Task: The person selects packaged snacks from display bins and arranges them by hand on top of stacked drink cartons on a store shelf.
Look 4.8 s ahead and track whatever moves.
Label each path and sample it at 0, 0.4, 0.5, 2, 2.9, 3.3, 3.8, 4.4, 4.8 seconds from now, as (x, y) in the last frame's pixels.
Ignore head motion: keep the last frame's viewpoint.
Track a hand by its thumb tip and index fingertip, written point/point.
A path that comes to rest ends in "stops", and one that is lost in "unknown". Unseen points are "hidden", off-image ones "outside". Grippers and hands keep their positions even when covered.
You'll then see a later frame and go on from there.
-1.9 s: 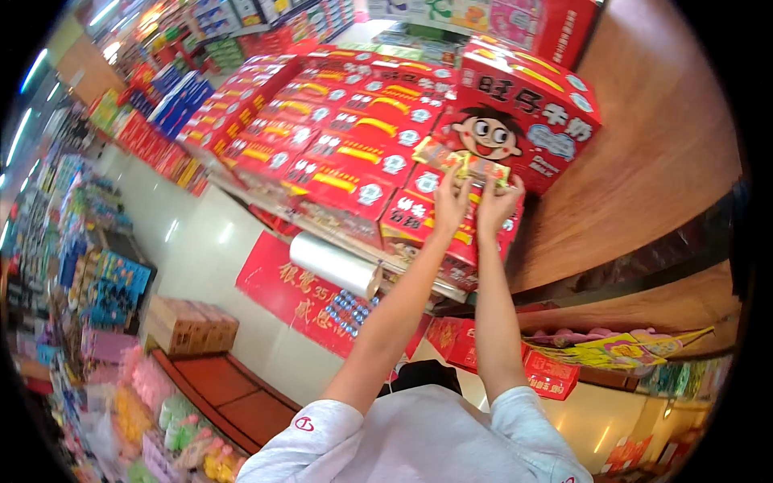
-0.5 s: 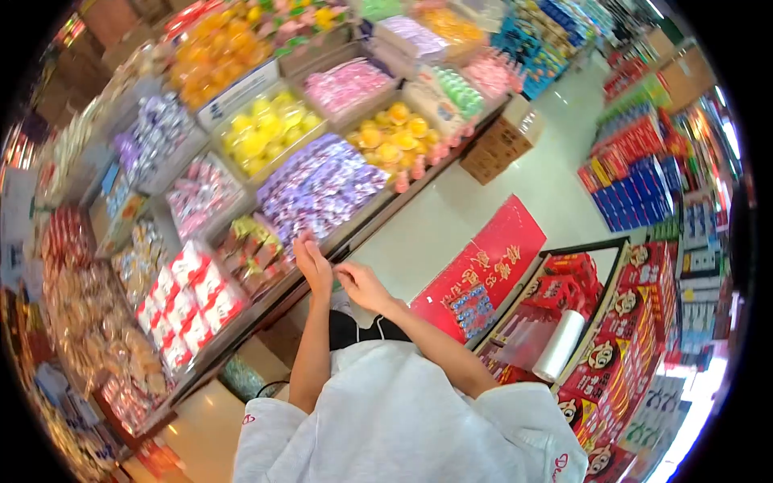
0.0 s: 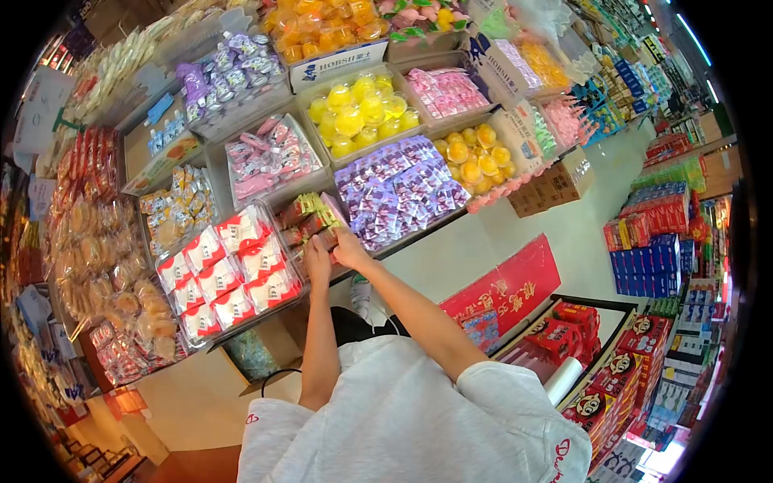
yellow-edged snack packets: (321, 242) (316, 238) (319, 238) (525, 339) (558, 387) (555, 396) (565, 435) (578, 455) (579, 457)
left hand: (318, 237)/(319, 236) (321, 244)/(314, 236) (323, 245)/(314, 238) (520, 313)/(511, 322) (552, 368)/(544, 375) (555, 379)/(546, 385) (567, 420)/(559, 421) (580, 445)/(578, 441) (577, 449)/(581, 446)
right hand: (336, 246)/(331, 232) (326, 244)/(332, 228) (327, 244)/(331, 228) (519, 345)/(514, 341) (554, 393)/(551, 386) (547, 400)/(543, 395) (557, 439)/(555, 435) (570, 453)/(569, 459) (571, 453)/(570, 454)

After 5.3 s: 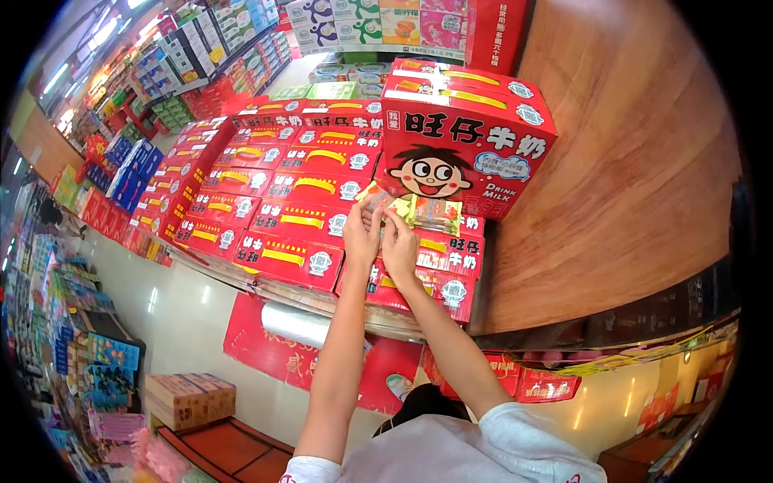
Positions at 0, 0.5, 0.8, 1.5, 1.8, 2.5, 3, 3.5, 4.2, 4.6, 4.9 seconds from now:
yellow-edged snack packets: (384, 203) (383, 203) (386, 205) (396, 217) stops
left hand: (380, 211)/(370, 201) (379, 217)/(372, 201) (378, 219)/(371, 200) (332, 421)/(325, 420) (327, 482)/(322, 482) outside outside outside outside outside outside
right hand: (389, 222)/(387, 212) (381, 226)/(383, 219) (380, 226)/(380, 220) (329, 438)/(326, 436) outside outside outside outside outside outside outside

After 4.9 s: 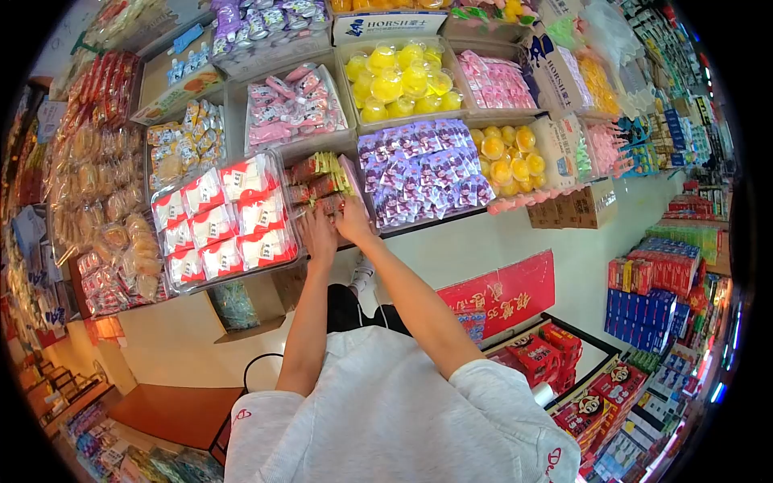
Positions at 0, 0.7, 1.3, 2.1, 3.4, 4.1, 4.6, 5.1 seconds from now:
yellow-edged snack packets: (324, 206) (318, 203) (466, 255) (508, 400) outside stops
left hand: (327, 219)/(320, 204) (322, 205)/(309, 200) (440, 228)/(435, 241) (509, 378)/(493, 380) (512, 478)/(517, 476) (518, 428)/(524, 427) (500, 331)/(503, 325) (447, 262)/(442, 251)
right hand: (338, 215)/(345, 198) (332, 205)/(335, 202) (465, 266)/(464, 264) (507, 407)/(497, 403) outside (513, 474)/(511, 472) (505, 378)/(504, 373) (462, 304)/(465, 293)

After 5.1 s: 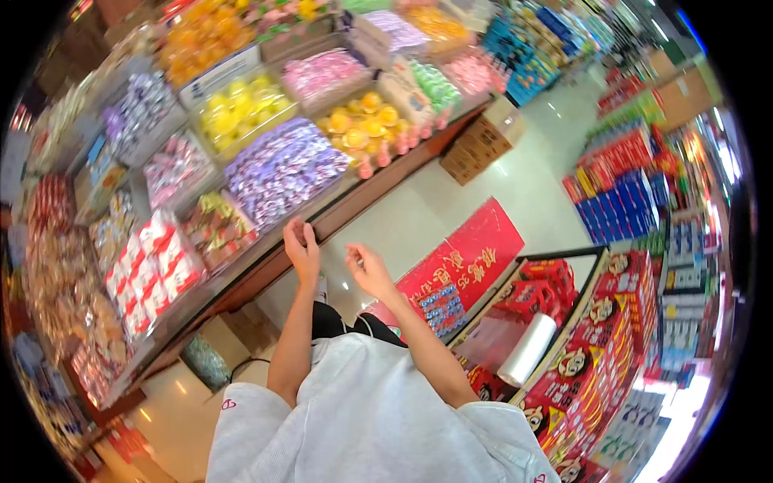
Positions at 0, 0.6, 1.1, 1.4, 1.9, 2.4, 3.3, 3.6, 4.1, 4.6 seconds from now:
yellow-edged snack packets: hidden (218, 216) (211, 214) (206, 216) (213, 217) (359, 236) (482, 333) (519, 376) (561, 432) (561, 430)
left hand: (307, 227)/(301, 220) (213, 217)/(208, 216) (196, 211)/(198, 214) (197, 210)/(197, 218) (207, 212)/(210, 217) (343, 218)/(345, 224) (480, 320)/(477, 318) (521, 365)/(521, 360) (558, 424)/(563, 417) (556, 425)/(566, 420)
right hand: (348, 261)/(346, 250) (231, 227)/(223, 219) (212, 217)/(201, 205) (205, 216)/(201, 205) (214, 213)/(218, 210) (372, 242)/(366, 241) (484, 351)/(483, 345) (515, 395)/(520, 395) (551, 437)/(555, 440) (550, 434)/(554, 439)

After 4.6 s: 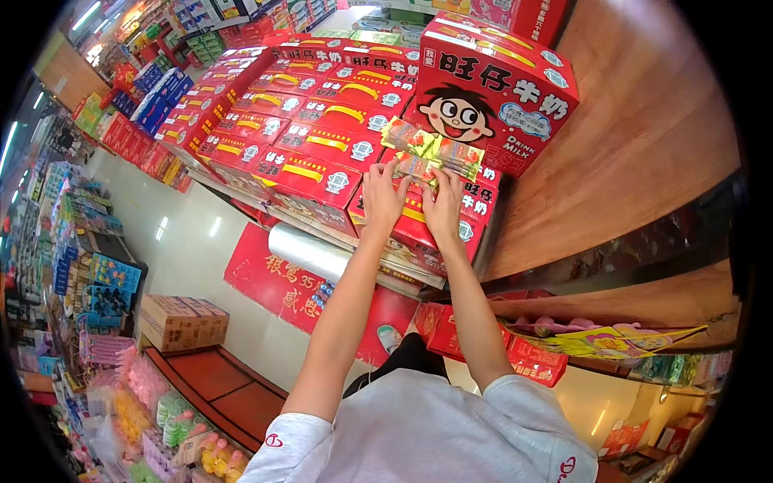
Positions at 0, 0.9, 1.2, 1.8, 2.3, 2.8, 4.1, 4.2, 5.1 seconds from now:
yellow-edged snack packets: (417, 168) (418, 172) (417, 172) (421, 185) stops
left hand: (409, 182)/(396, 162) (413, 197)/(398, 172) (411, 205)/(399, 184) (320, 377)/(314, 373) (294, 452)/(293, 450) outside outside outside outside
right hand: (428, 188)/(437, 172) (429, 189)/(437, 180) (429, 190)/(438, 176) (315, 380)/(311, 377) (314, 442)/(312, 442) outside outside outside outside

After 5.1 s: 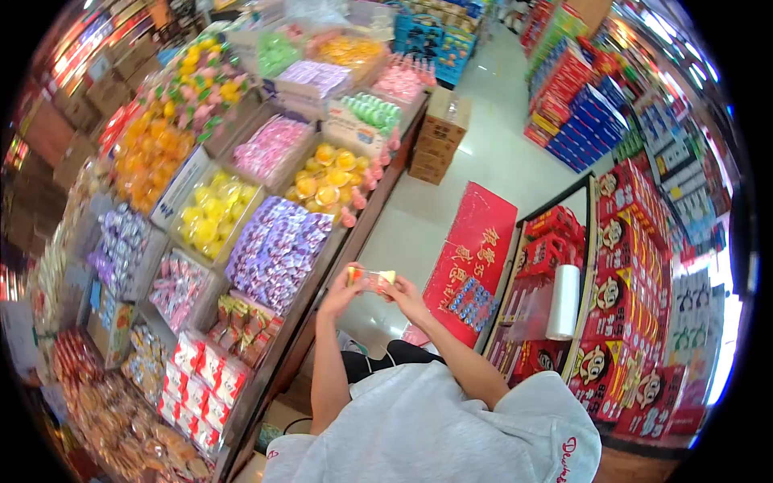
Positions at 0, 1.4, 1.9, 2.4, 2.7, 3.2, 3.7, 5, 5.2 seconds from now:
yellow-edged snack packets: (371, 279) (603, 344) (628, 362) (626, 356) (626, 355) (625, 363) (625, 363) hidden hidden
left hand: (366, 280)/(364, 271) (597, 334)/(597, 327) (620, 360)/(625, 348) (621, 356)/(629, 343) (622, 357)/(630, 342) (573, 343)/(579, 330) (486, 293)/(485, 284) (226, 319)/(227, 314) (227, 315)/(224, 315)
right hand: (383, 285)/(379, 281) (599, 356)/(611, 356) (621, 370)/(627, 373) (621, 363)/(624, 368) (618, 364)/(623, 369) (622, 366)/(621, 366) (503, 295)/(502, 290) (239, 317)/(238, 311) (232, 313)/(237, 311)

